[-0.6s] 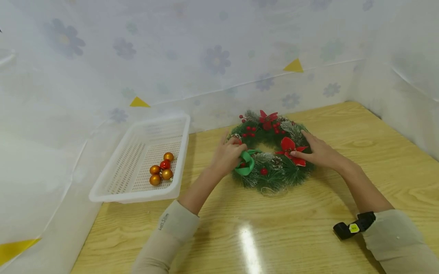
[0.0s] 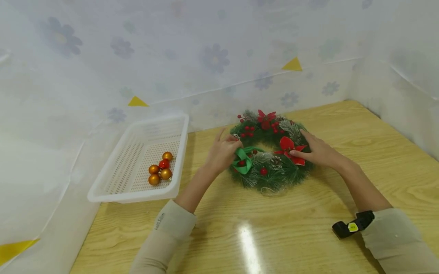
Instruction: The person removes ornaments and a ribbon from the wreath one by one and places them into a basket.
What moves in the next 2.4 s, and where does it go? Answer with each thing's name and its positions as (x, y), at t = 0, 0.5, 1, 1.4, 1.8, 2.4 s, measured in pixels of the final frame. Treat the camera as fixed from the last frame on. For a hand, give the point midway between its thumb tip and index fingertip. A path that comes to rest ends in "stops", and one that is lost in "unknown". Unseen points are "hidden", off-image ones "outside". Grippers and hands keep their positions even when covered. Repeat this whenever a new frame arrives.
green ribbon bow: (243, 160) (235, 149) (215, 134) (186, 129) (158, 136) (159, 156)
left hand: (241, 149) (231, 138) (212, 124) (182, 121) (151, 130) (154, 147)

